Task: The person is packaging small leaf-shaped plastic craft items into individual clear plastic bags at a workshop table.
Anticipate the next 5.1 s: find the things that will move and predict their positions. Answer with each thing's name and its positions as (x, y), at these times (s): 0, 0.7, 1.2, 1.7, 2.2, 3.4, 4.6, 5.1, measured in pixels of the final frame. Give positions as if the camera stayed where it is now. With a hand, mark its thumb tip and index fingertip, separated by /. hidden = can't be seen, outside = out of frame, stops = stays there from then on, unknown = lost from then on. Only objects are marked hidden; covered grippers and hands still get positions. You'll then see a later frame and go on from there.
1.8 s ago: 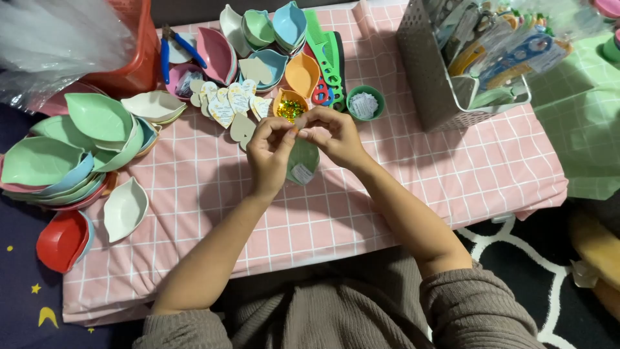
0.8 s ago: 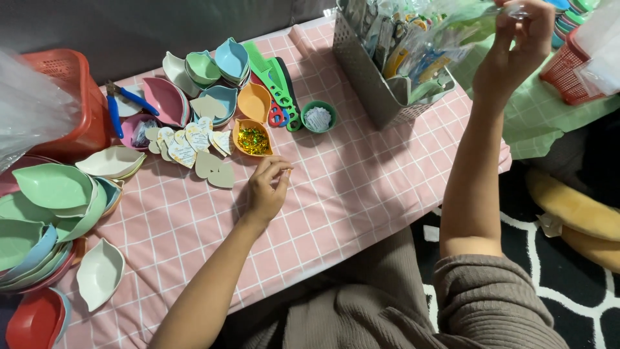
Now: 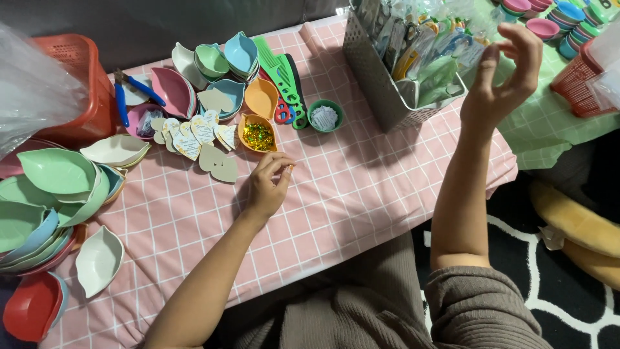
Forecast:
green cup of paper labels: (325, 116) (324, 116) (304, 135) (293, 136) stops
left hand: (288, 168)/(295, 164) (288, 166)/(293, 165) (279, 174)/(284, 172) (246, 192)/(245, 190) (123, 173)/(123, 160) unknown
right hand: (498, 43)/(500, 28) (331, 91)/(327, 95) (306, 121)/(302, 117) (313, 99)/(311, 88) (315, 107)/(312, 94) (315, 107)/(312, 95) (283, 158)/(264, 147) (279, 156)/(275, 152)

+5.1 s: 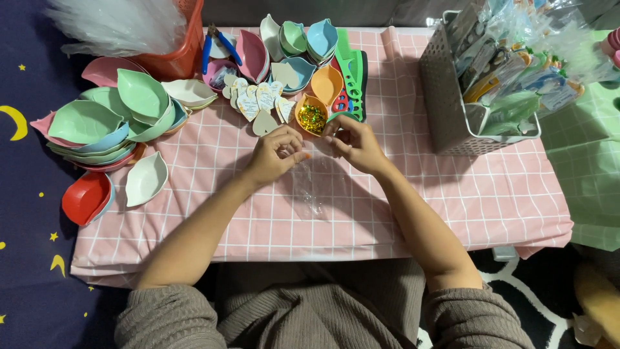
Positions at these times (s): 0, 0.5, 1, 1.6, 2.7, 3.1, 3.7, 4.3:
clear plastic bag: (314, 181) (308, 193) (310, 182) (315, 183) (312, 180) (310, 186) (322, 176) (317, 176)
white leaf dish: (146, 179) (146, 179) (159, 180) (173, 181) (304, 115) (302, 114) (309, 125) (323, 119)
left hand: (309, 154)/(300, 154) (308, 150)/(302, 158) (167, 157)/(166, 155) (166, 188)/(160, 189) (290, 130)/(291, 103) (290, 130)/(290, 103) (302, 138)/(299, 113) (311, 142)/(307, 133)
right hand: (326, 139)/(323, 134) (317, 151)/(317, 151) (318, 152)/(321, 154) (322, 151)/(325, 155) (320, 150)/(322, 151) (317, 154)/(318, 151) (323, 140)/(327, 130) (330, 132)/(339, 87)

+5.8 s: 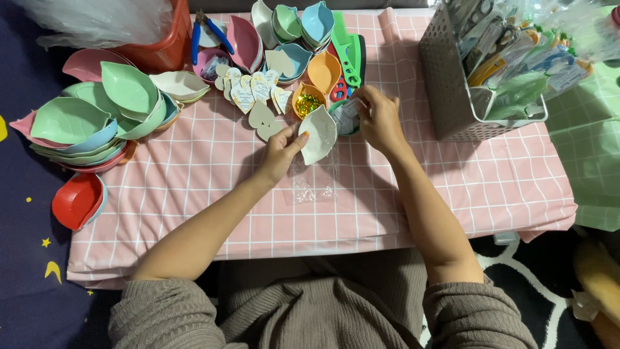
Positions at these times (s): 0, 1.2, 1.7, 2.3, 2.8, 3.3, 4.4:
white leaf dish: (317, 135) (321, 136) (320, 136) (322, 143) (318, 158) (316, 161) (312, 164)
small white paper label: (353, 108) (326, 131) (323, 142) (323, 146) (318, 157) (316, 160) (310, 163)
left hand: (311, 133)/(315, 131) (319, 138)/(320, 130) (316, 136)/(316, 126) (319, 141)/(315, 124) (315, 137)/(315, 117) (311, 135)/(311, 116) (309, 136)/(315, 125)
right hand: (356, 104)/(351, 99) (329, 126)/(329, 126) (328, 128)/(321, 121) (331, 121)/(325, 111) (323, 140)/(318, 124) (319, 130)/(320, 129) (318, 134)/(323, 127)

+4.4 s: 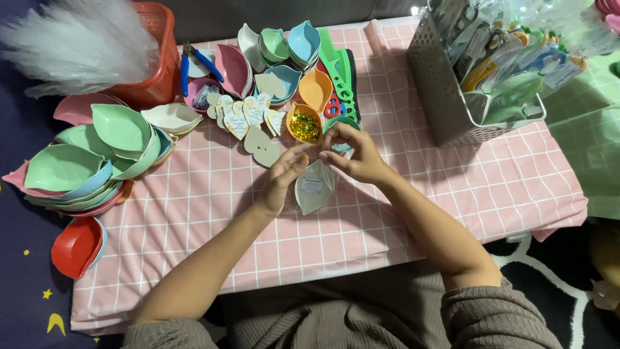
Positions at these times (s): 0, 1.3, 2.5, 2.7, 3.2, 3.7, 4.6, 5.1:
clear plastic bag: (315, 184) (309, 174) (317, 188) (315, 188) (318, 194) (317, 195) (320, 189) (334, 206)
small white paper label: (311, 185) (305, 173) hidden hidden hidden hidden hidden hidden
left hand: (307, 158)/(312, 145) (300, 152)/(302, 147) (308, 159)/(311, 158) (308, 158)/(310, 157) (306, 159)/(305, 157) (305, 158)/(305, 153) (306, 155)/(301, 147) (306, 156)/(304, 152)
right hand: (316, 156)/(320, 148) (320, 142)/(320, 161) (315, 157)/(313, 162) (313, 158)/(311, 158) (313, 160)/(313, 162) (314, 161)/(315, 165) (316, 162)/(315, 166) (308, 167)/(311, 171)

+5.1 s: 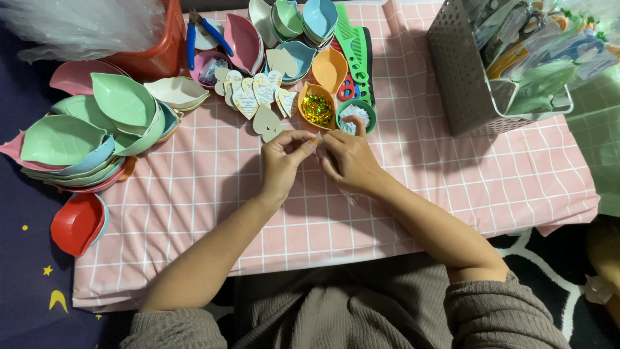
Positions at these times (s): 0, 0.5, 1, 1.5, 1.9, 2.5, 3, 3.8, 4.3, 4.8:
green cup of paper labels: (356, 116) (356, 116) (356, 116) (356, 116) (356, 116) (358, 117) (363, 115) (362, 109) (368, 108) (368, 108)
clear plastic bag: (345, 193) (344, 194) (332, 170) (328, 182) (330, 197) (309, 174) (305, 172) (304, 167) stops
white leaf dish: hidden hidden (331, 171) (328, 185) (330, 199) (309, 175) (305, 174) (304, 169) (302, 167) (303, 164)
small white paper label: hidden hidden hidden (325, 193) (328, 205) (308, 183) (305, 182) (304, 178) stops
left hand: (319, 140)/(317, 135) (319, 138)/(315, 132) (330, 143)/(333, 131) (328, 159)/(335, 156) (328, 180)/(325, 179) (306, 144)/(313, 150) (305, 142)/(310, 148) (303, 137)/(309, 142) (299, 132)/(309, 139) (301, 128)/(310, 133)
right hand: (321, 152)/(322, 155) (318, 156)/(321, 156) (328, 140)/(316, 145) (323, 151)/(312, 150) (321, 169)/(315, 169) (346, 123)/(349, 95) (350, 138)/(352, 88) (346, 110)/(350, 110) (327, 107)/(329, 109) (330, 109)/(331, 108)

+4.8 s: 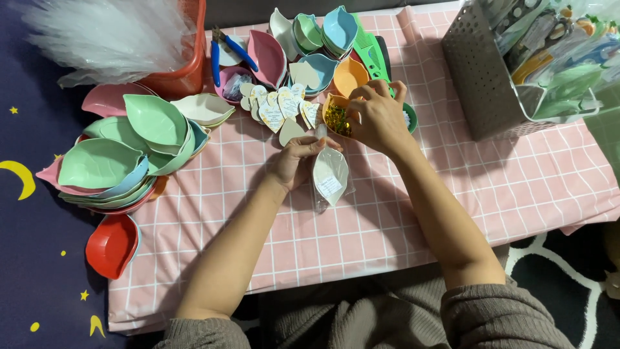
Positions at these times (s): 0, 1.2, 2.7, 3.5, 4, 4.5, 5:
clear plastic bag: (330, 174) (332, 170) (331, 172) (327, 173) (322, 181) (322, 164) (326, 162)
white leaf dish: (330, 175) (332, 171) (331, 173) (326, 173) (322, 182) (322, 165) (326, 163)
small white paper label: (329, 185) (329, 182) (330, 182) (324, 183) (317, 190) (318, 176) (322, 172)
gold twist tie: hidden (339, 112) (324, 132) (324, 141) (323, 150) (323, 133) (324, 132)
left hand: (329, 140)/(336, 144) (326, 141)/(332, 136) (322, 139)/(322, 125) (321, 140)/(316, 138) (327, 146)/(319, 145) (321, 130)/(319, 132) (322, 130)/(319, 131)
right hand: (352, 119)/(353, 118) (346, 114)/(345, 113) (327, 141)/(321, 122) (324, 146)/(325, 136) (323, 153)/(320, 143) (321, 132)/(323, 125) (318, 131)/(321, 127)

